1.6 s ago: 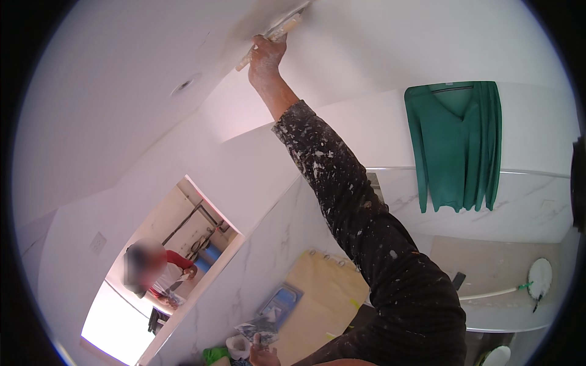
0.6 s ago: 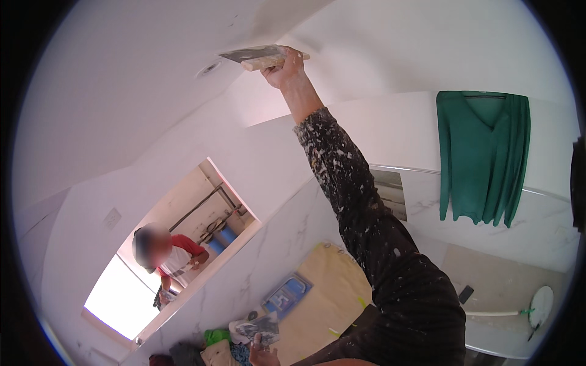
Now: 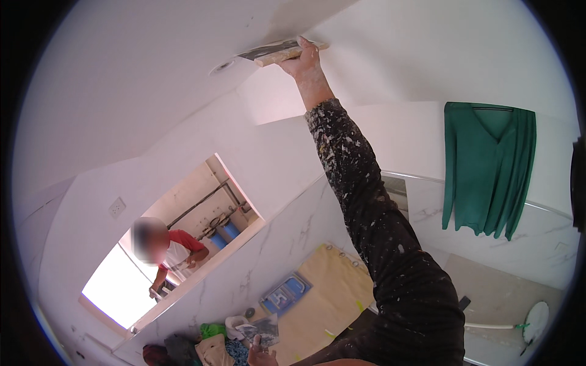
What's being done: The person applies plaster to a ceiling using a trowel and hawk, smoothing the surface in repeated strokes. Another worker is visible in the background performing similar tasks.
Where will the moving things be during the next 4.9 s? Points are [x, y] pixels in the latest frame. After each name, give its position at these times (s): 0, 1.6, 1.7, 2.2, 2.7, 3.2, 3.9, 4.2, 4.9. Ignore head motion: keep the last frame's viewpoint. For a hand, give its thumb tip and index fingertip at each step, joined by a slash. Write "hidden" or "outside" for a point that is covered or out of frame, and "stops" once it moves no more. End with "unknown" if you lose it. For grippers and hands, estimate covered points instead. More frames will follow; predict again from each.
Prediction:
wide wooden-handled plastering blade: [279, 50] [505, 18] [507, 33] [354, 272] [341, 277] [406, 236] [390, 233] [397, 237] [343, 279]
small metal putty knife: [260, 332] [286, 300] [292, 295] [332, 243] [335, 244] [334, 254] [355, 239] [356, 242] [484, 194]
left hand: [254, 347]/[257, 341] [270, 314]/[284, 301] [275, 309]/[288, 296] [322, 262]/[327, 242] [324, 260]/[336, 250] [321, 263]/[334, 247] [345, 255]/[356, 249] [346, 260]/[359, 256] [326, 265]/[336, 253]
right hand: [295, 37]/[288, 32] [514, 39]/[518, 25] [518, 63]/[531, 45] [377, 281]/[347, 270] [360, 301]/[329, 282] [406, 257]/[409, 230] [382, 280]/[385, 269] [355, 276]/[360, 268] [485, 226]/[490, 201]

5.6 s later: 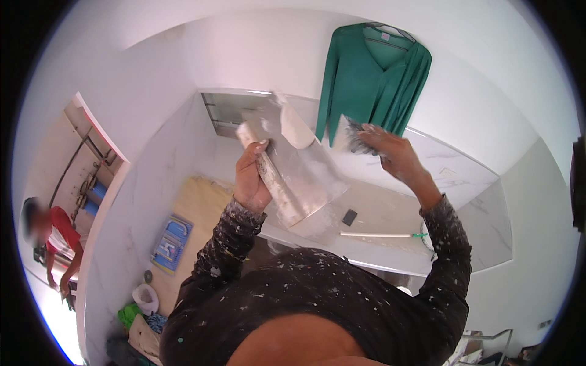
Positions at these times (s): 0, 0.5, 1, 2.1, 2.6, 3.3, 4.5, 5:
wide wooden-handled plastering blade: [291, 165] [298, 125] [236, 161] [234, 163] [228, 161] [234, 154] [225, 159] [231, 156]
small metal putty knife: [353, 137] [341, 129] [533, 63] hidden hidden hidden hidden hidden
left hand: [262, 146]/[270, 135] [284, 144]/[284, 133] [236, 171]/[236, 157] [233, 173]/[228, 159] [225, 174]/[223, 162] [219, 167]/[218, 158] [212, 176]/[211, 166] [224, 170]/[222, 159]
right hand: [375, 149]/[362, 130] [355, 144]/[351, 134] [546, 81]/[540, 70] unknown

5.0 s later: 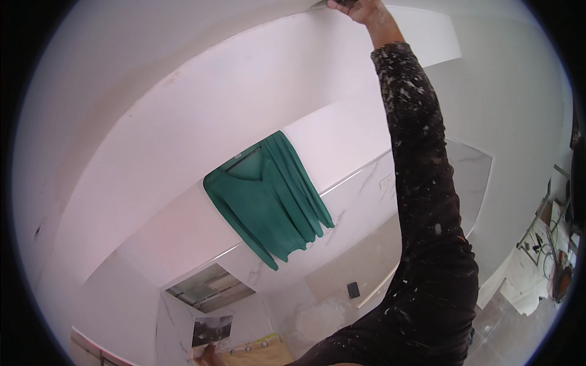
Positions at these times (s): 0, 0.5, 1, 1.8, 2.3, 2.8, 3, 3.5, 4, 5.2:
wide wooden-handled plastering blade: [211, 334] [214, 328] [216, 336] [217, 347] [215, 344] [218, 346] [216, 342] [213, 350] [251, 327] [317, 260]
small metal putty knife: [335, 3] [342, 20] [396, 5] [304, 33] [333, 16] [386, 15] [368, 13] [270, 26] [250, 231] [358, 280]
left hand: [214, 346]/[208, 339] [214, 344]/[208, 338] [212, 349]/[207, 345] [220, 358]/[217, 355] [218, 359]/[216, 356] [219, 360]/[217, 357] [219, 359]/[217, 356] [217, 364]/[214, 361] [232, 329]/[238, 319] [299, 254]/[310, 243]
right hand: outside [360, 14]/[352, 12] [397, 3]/outside [302, 39]/[296, 37] [342, 4]/[336, 7] [379, 11]/[377, 7] [352, 16]/[359, 8] [261, 33]/[283, 19] [268, 247]/[251, 230] [375, 283]/[352, 267]

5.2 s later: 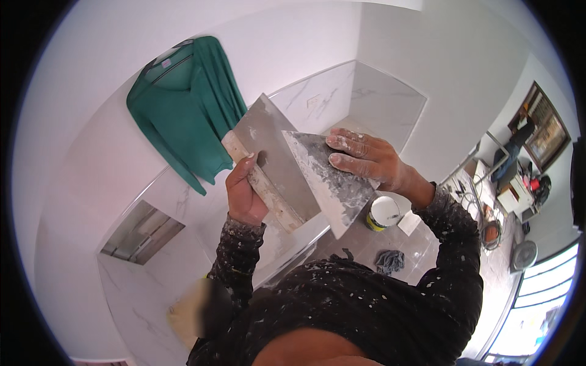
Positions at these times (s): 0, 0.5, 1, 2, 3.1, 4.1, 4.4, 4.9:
wide wooden-handled plastering blade: [270, 163] [226, 145] [231, 155] [168, 269] [175, 316] [178, 317] [181, 332] [184, 346]
small metal putty knife: [331, 176] [346, 91] [289, 104] outside outside outside outside hidden
left hand: [250, 158]/[259, 145] [218, 173]/[206, 146] [236, 172]/[231, 159] [175, 280]/[166, 276] [184, 323]/[176, 320] [183, 330]/[176, 325] [186, 342]/[180, 338] [188, 354]/[179, 348]
right hand: [346, 181]/[329, 158] [349, 114]/[343, 110] [313, 106]/[292, 110] outside outside outside outside outside

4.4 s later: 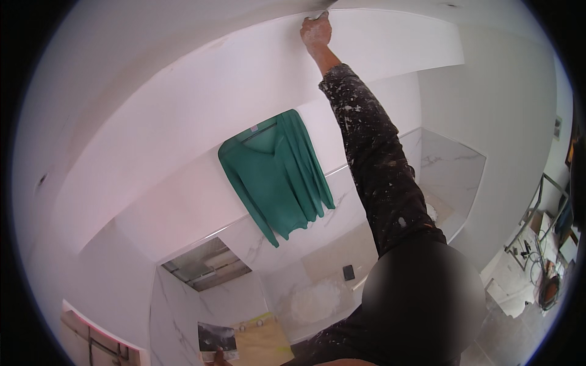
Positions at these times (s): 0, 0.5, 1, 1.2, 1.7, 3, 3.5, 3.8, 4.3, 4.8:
wide wooden-handled plastering blade: [217, 340] [213, 351] [218, 315] [221, 305] [211, 270] [200, 308] [194, 326] [195, 313] [190, 325] [190, 341]
small metal putty knife: [320, 12] [241, 34] [224, 310] [236, 275] [267, 229] [377, 19] [327, 9] [274, 22] [380, 7] [305, 21]
left hand: [217, 349]/[213, 345] [213, 358]/[207, 352] [199, 315]/[199, 295] [205, 309]/[204, 288] [229, 283]/[207, 271] [205, 318]/[196, 313] [197, 332]/[192, 329] [202, 324]/[195, 318] [193, 337]/[190, 334] [193, 349]/[187, 346]
right hand: [303, 21]/[316, 15] [224, 52]/[242, 39] [245, 293]/[209, 306] [266, 261]/[235, 264] [290, 227]/[282, 230] [354, 30]/[354, 25] [310, 18]/[333, 9] [268, 38]/[275, 31] [361, 17]/[360, 11] [288, 31]/[304, 22]

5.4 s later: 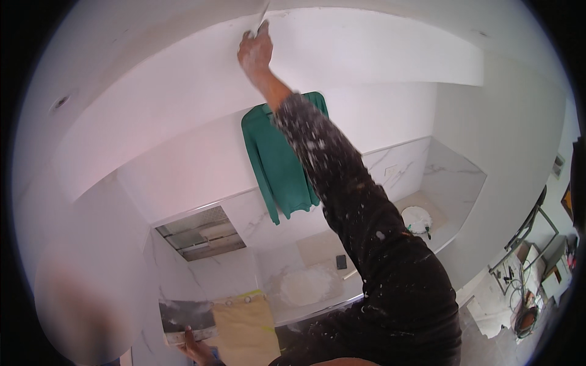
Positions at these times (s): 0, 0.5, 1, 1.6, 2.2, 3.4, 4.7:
wide wooden-handled plastering blade: [188, 320] [221, 279] [239, 229] [228, 245] [193, 265] [173, 329] [230, 258]
small metal putty knife: [261, 20] [243, 265] [281, 186] [439, 33] [431, 25] [238, 16] hidden
left hand: [189, 332]/[181, 325] [209, 280]/[210, 257] [250, 237]/[235, 221] [233, 257]/[228, 243] [198, 277]/[193, 271] [176, 343]/[174, 336] [228, 266]/[222, 261]
right hand: [249, 31]/[254, 28] [263, 250]/[232, 264] [302, 206]/[295, 185] [429, 40]/[429, 37] [427, 29]/[423, 21] [223, 34]/[240, 15] [463, 38]/[462, 37]

